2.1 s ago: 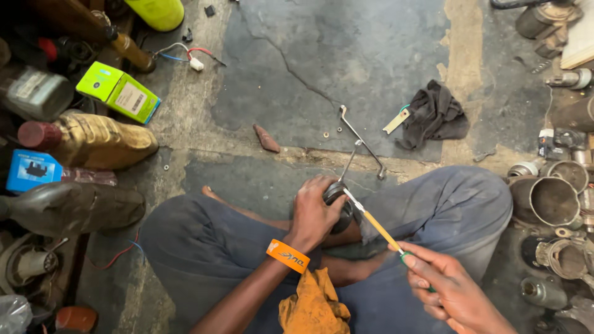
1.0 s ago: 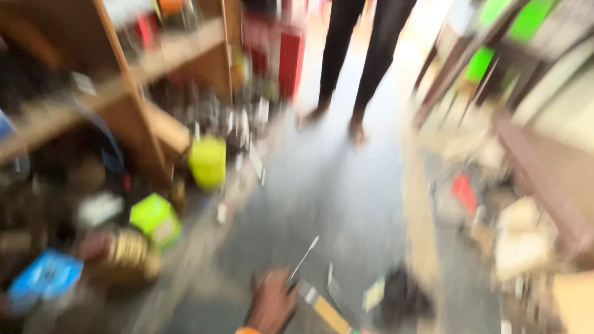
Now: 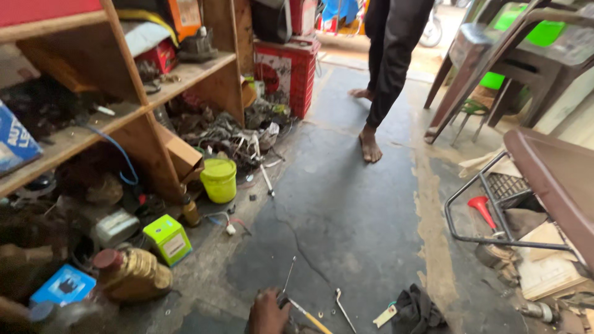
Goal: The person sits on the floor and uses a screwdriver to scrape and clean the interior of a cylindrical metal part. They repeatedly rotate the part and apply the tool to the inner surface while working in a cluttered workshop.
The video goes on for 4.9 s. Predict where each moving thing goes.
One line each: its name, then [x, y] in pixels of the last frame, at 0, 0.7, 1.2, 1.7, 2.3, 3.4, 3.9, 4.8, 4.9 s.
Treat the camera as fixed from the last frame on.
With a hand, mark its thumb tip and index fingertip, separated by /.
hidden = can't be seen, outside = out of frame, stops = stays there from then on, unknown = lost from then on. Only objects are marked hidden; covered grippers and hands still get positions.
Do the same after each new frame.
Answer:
green-handled screwdriver with yellow shaft: hidden [333, 308] [339, 308] [335, 313] [335, 315] [331, 320] [337, 318] [329, 324] [329, 325]
round black metal horn part: [282, 302] [291, 297] [294, 286] [294, 285] [294, 289] [294, 289] [294, 289] [290, 296] [290, 299]
small silver open-ended spanner: [289, 275] [288, 254] [296, 247] [297, 246] [301, 252] [307, 256] [303, 254] [299, 261] [300, 265]
left hand: [290, 304]/[280, 291] [296, 283]/[283, 274] [301, 278]/[294, 265] [300, 279]/[293, 266] [299, 281]/[294, 269] [301, 285]/[296, 272] [300, 284]/[294, 271] [296, 289]/[291, 278] [296, 291]/[291, 281]

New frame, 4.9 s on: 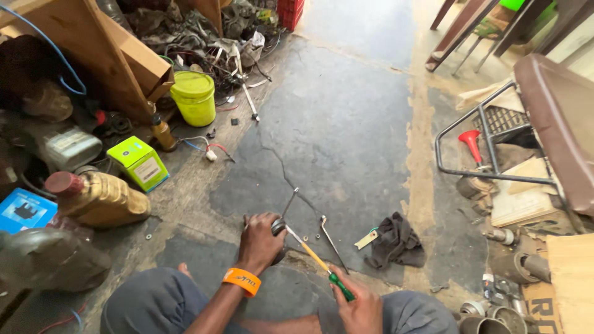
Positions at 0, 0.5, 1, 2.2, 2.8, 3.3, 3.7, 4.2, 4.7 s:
green-handled screwdriver with yellow shaft: [317, 261] [318, 258] [320, 250] [324, 252] [328, 252] [335, 251] [368, 225] [380, 241] [359, 248]
round black metal horn part: [278, 237] [276, 234] [276, 231] [283, 239] [287, 241] [285, 242] [288, 240] [306, 247] [331, 267]
small silver open-ended spanner: [290, 203] [289, 200] [285, 193] [288, 200] [292, 200] [294, 203] [301, 223] [307, 218] [307, 218]
left hand: [285, 229]/[279, 219] [284, 228]/[277, 217] [284, 224]/[276, 216] [292, 229]/[283, 220] [295, 227]/[286, 220] [295, 231]/[289, 224] [296, 239]/[294, 226] [315, 251]/[314, 216] [335, 276]/[341, 241]
right hand: [329, 287]/[329, 269] [336, 280]/[331, 269] [351, 266]/[338, 271] [349, 266]/[344, 259] [353, 266]/[348, 261] [353, 269]/[351, 258] [387, 254]/[379, 244] [361, 267]/[359, 259] [346, 273]/[340, 262]

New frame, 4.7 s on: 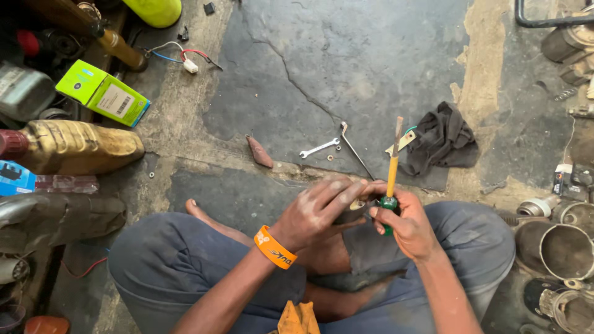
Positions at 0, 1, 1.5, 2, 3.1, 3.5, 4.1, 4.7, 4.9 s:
green-handled screwdriver with yellow shaft: [392, 175] [376, 173] [375, 178] [374, 177] [347, 147] [360, 137] [418, 128] [426, 133] [379, 157]
round black metal horn part: [355, 206] [353, 217] [349, 217] [344, 222] [319, 187] [312, 173] [316, 179] [316, 181] [315, 186]
left hand: [360, 221]/[365, 182] [361, 232]/[371, 186] [361, 234]/[368, 189] [357, 231]/[367, 190] [326, 178]/[317, 164] [314, 182]/[326, 157] [320, 197]/[328, 156] [319, 195]/[332, 166] [322, 201]/[335, 167]
right hand: [374, 207]/[366, 193] [366, 206]/[363, 196] [363, 213]/[364, 206] [366, 206]/[364, 203] [349, 166]/[346, 165] [360, 154]/[354, 153] [372, 146]/[380, 138] [371, 153]/[384, 145] [368, 161]/[381, 152]

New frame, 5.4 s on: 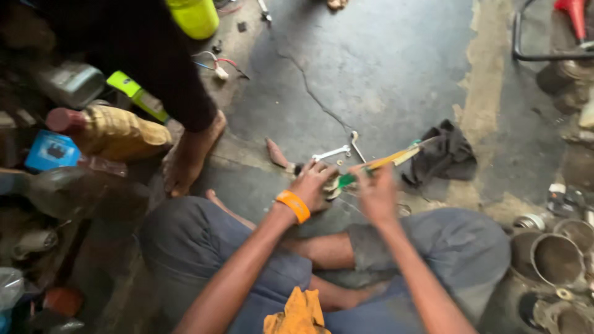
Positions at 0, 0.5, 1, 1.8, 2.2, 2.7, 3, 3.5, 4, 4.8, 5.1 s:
green-handled screwdriver with yellow shaft: [383, 161] [383, 165] [366, 188] [387, 159] [346, 132] [320, 140] [322, 140] [338, 143] [340, 155] [336, 162] [339, 163]
round black metal horn part: [324, 185] [343, 191] [338, 178] [318, 168] [317, 177] [323, 179] [324, 183] [325, 183] [328, 180] stops
small silver open-ended spanner: [331, 153] [331, 153] [331, 153] [331, 153] [331, 153] [331, 153] [326, 151] [338, 153] [340, 169] stops
left hand: [324, 203]/[339, 176] [347, 189]/[341, 172] [327, 168]/[332, 159] [322, 176]/[314, 163] [313, 183]/[310, 161] [317, 194]/[317, 168] [312, 192]/[321, 170] [322, 196]/[327, 167] [330, 193]/[331, 166] [331, 193]/[330, 161] [323, 188]/[331, 160]
right hand: [368, 167]/[381, 162] [376, 173]/[370, 173] [349, 197]/[351, 179] [373, 167]/[377, 151] [351, 154]/[354, 145] [333, 155]/[333, 145] [331, 155]/[337, 148] [348, 159]/[354, 153] [352, 168]/[352, 159] [352, 177]/[352, 166] [354, 176]/[351, 164]

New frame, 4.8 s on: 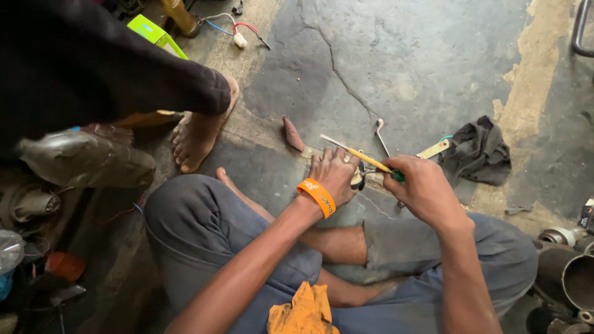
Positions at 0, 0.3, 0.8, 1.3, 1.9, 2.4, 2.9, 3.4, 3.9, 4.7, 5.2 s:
green-handled screwdriver with yellow shaft: [368, 161] [372, 161] [376, 154] [375, 149] [374, 153] [364, 158] [391, 210] [380, 225] [380, 217] [385, 214] [385, 225]
small silver open-ended spanner: [372, 171] [375, 171] [376, 171] [382, 166] [374, 172] [364, 175] [361, 150] [361, 150] [363, 148] [360, 146] [362, 153]
left hand: [354, 191]/[356, 156] [345, 185]/[358, 155] [346, 180]/[365, 165] [351, 189]/[370, 168] [352, 187]/[367, 170] [353, 186]/[361, 168] [353, 175]/[350, 163] [353, 176]/[351, 164] [353, 175]/[351, 161] [352, 175]/[351, 160] [352, 182]/[350, 166]
right hand: [386, 179]/[385, 167] [388, 178]/[385, 164] [391, 173]/[385, 164] [384, 172]/[381, 167] [375, 170]/[375, 174] [368, 170]/[365, 167] [409, 239]/[401, 220] [398, 256]/[387, 241] [390, 250]/[387, 231] [395, 240]/[388, 226] [402, 245]/[384, 235]

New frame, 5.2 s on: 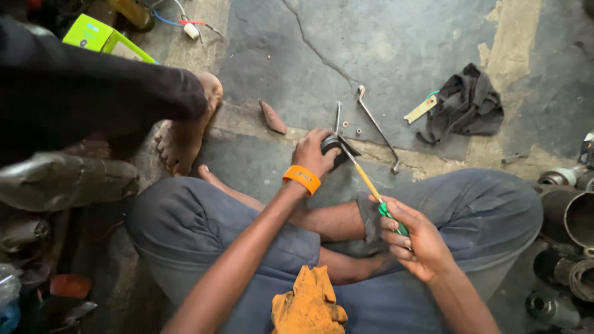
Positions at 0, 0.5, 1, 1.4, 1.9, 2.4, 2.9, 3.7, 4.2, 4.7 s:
green-handled screwdriver with yellow shaft: [371, 186] [380, 187] [377, 188] [381, 180] [380, 177] [374, 188] [381, 186] [348, 119] [352, 141] [351, 140]
round black metal horn part: [334, 149] [336, 151] [335, 153] [336, 152] [335, 150] [337, 156] [336, 159] [338, 184] [340, 188] [335, 181]
left hand: [337, 150]/[331, 134] [338, 152]/[334, 136] [338, 155]/[335, 138] [338, 154]/[334, 136] [337, 151]/[333, 134] [339, 156]/[336, 139] [339, 162]/[334, 145] [330, 201]/[337, 165] [335, 201]/[335, 171] [331, 194]/[333, 163]
right hand: [390, 204]/[373, 197] [400, 202]/[380, 195] [396, 206]/[379, 197] [390, 200]/[384, 187] [405, 214]/[390, 178] [386, 207]/[375, 204] [396, 211]/[396, 194] [360, 145]/[363, 125] [379, 165]/[373, 144] [374, 150]/[371, 137]

